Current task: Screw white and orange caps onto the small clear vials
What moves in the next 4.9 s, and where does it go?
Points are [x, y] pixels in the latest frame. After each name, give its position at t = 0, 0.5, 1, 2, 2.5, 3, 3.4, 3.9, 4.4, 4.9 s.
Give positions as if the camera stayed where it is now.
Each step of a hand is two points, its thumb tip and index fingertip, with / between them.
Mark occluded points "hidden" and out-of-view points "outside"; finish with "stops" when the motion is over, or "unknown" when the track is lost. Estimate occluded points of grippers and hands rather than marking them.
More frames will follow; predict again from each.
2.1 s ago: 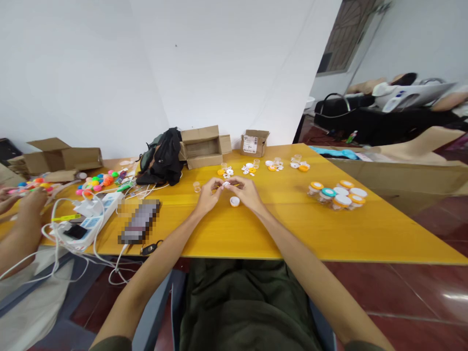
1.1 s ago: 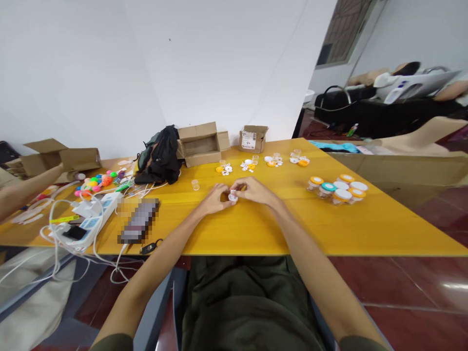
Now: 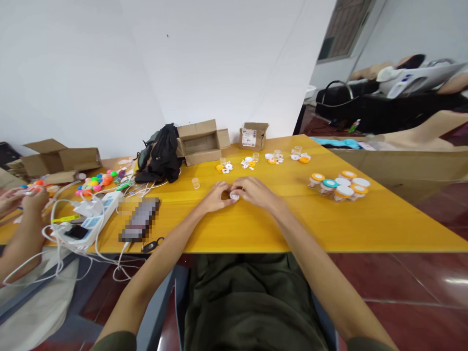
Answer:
white round cap: [235, 196] [234, 197] [226, 181] [227, 182] [226, 181] [224, 179] [226, 181] [234, 179] [234, 178] [231, 180]
small clear vial: [196, 183] [196, 183] [196, 183] [196, 183] [196, 183] [196, 183] [196, 183] [203, 182] [211, 180] [219, 181]
left hand: [236, 201]/[231, 197] [237, 201]/[231, 198] [232, 185]/[229, 181] [233, 188]/[230, 180] [233, 189]/[229, 181] [231, 186]/[227, 180] [231, 188]/[229, 180] [221, 180]/[220, 173] [214, 179]/[212, 179] [221, 182]/[220, 176]
right hand: [234, 192]/[230, 197] [229, 193]/[230, 195] [228, 181]/[228, 184] [228, 175]/[228, 188] [227, 176]/[228, 191] [226, 179]/[226, 186] [227, 176]/[227, 191] [232, 173]/[233, 179] [229, 182]/[233, 176] [226, 186]/[228, 178]

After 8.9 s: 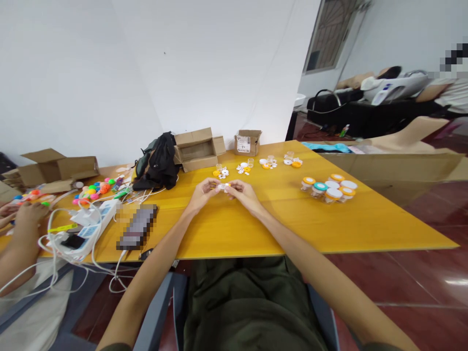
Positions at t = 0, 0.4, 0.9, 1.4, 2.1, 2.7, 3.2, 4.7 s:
orange cap: hidden hidden hidden hidden [227, 189] [225, 193] [227, 195] [345, 201]
small clear vial: [222, 186] [221, 187] [222, 185] [221, 186] [219, 190] [218, 193] [219, 194] [338, 206]
left hand: [222, 189]/[219, 185] [219, 186]/[219, 188] [221, 187]/[218, 183] [221, 189]/[218, 183] [228, 198]/[226, 187] [229, 198]/[225, 192] [228, 199]/[226, 190] [221, 197]/[220, 188]
right hand: [223, 189]/[225, 188] [223, 189]/[225, 187] [223, 189]/[225, 186] [224, 189]/[225, 186] [221, 194]/[224, 188] [220, 193]/[224, 196] [222, 186]/[228, 204] [332, 204]/[334, 197]

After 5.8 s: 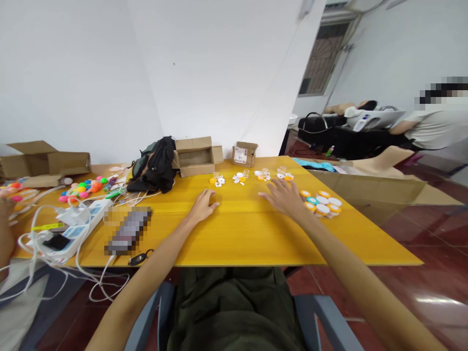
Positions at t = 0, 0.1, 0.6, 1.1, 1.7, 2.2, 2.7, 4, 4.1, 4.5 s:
small clear vial: [216, 175] [216, 175] [198, 189] [192, 189] hidden hidden hidden hidden hidden hidden
white round cap: [221, 179] [221, 179] hidden hidden [205, 197] [204, 197] [205, 198] [210, 197] stops
left hand: [217, 204]/[217, 196] [216, 203]/[216, 195] [201, 189]/[199, 187] [196, 187]/[195, 185] [201, 192]/[200, 191] [198, 198]/[201, 193] [196, 198]/[202, 194] [196, 196]/[202, 192] [196, 195]/[202, 192] [188, 189]/[194, 187]
right hand: [259, 193]/[263, 189] [242, 188]/[243, 183] [207, 179]/[210, 175] [199, 193]/[200, 187] [199, 205]/[199, 195] [207, 209]/[204, 208] [213, 207]/[208, 209] [217, 202]/[214, 205] [219, 199]/[217, 202] [222, 199]/[219, 201]

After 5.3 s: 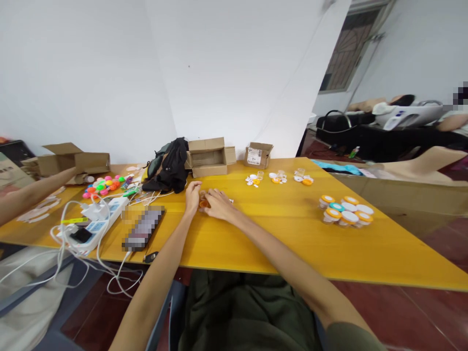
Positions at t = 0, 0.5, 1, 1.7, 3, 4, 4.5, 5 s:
orange cap: [203, 204] [231, 197] [244, 203] hidden [246, 204] [246, 203] [242, 204] hidden
white round cap: [222, 198] [222, 198] [221, 198] [216, 191] [229, 216] stops
left hand: [198, 187]/[201, 185] [207, 192]/[211, 189] [221, 203]/[223, 200] [216, 192]/[215, 193] [229, 219]/[228, 216] [209, 201]/[215, 205] [216, 203]/[221, 208] [226, 208]/[230, 212]
right hand: [199, 210]/[202, 203] [227, 202]/[227, 198] [243, 207]/[242, 204] [217, 211]/[218, 210] [244, 211]/[240, 209] [247, 207]/[242, 205] [246, 209]/[239, 206] [240, 209]/[233, 210]

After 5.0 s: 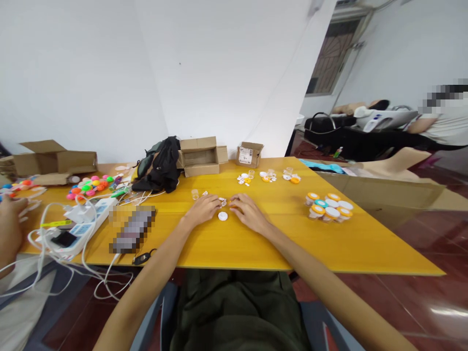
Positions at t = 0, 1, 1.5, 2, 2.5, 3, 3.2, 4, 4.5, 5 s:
left hand: [218, 207]/[222, 211] [217, 205]/[220, 209] [223, 213]/[223, 210] [225, 220]/[223, 215] [225, 220]/[224, 215] [225, 220]/[224, 215] [225, 220]/[224, 216] [216, 209]/[218, 211] [222, 211]/[220, 213] [225, 214]/[222, 217]
right hand: [231, 208]/[225, 209] [224, 209]/[222, 212] [226, 208]/[223, 213] [223, 214]/[223, 218] [224, 215]/[223, 219] [224, 215]/[224, 219] [225, 213]/[224, 217] [224, 219]/[221, 215] stops

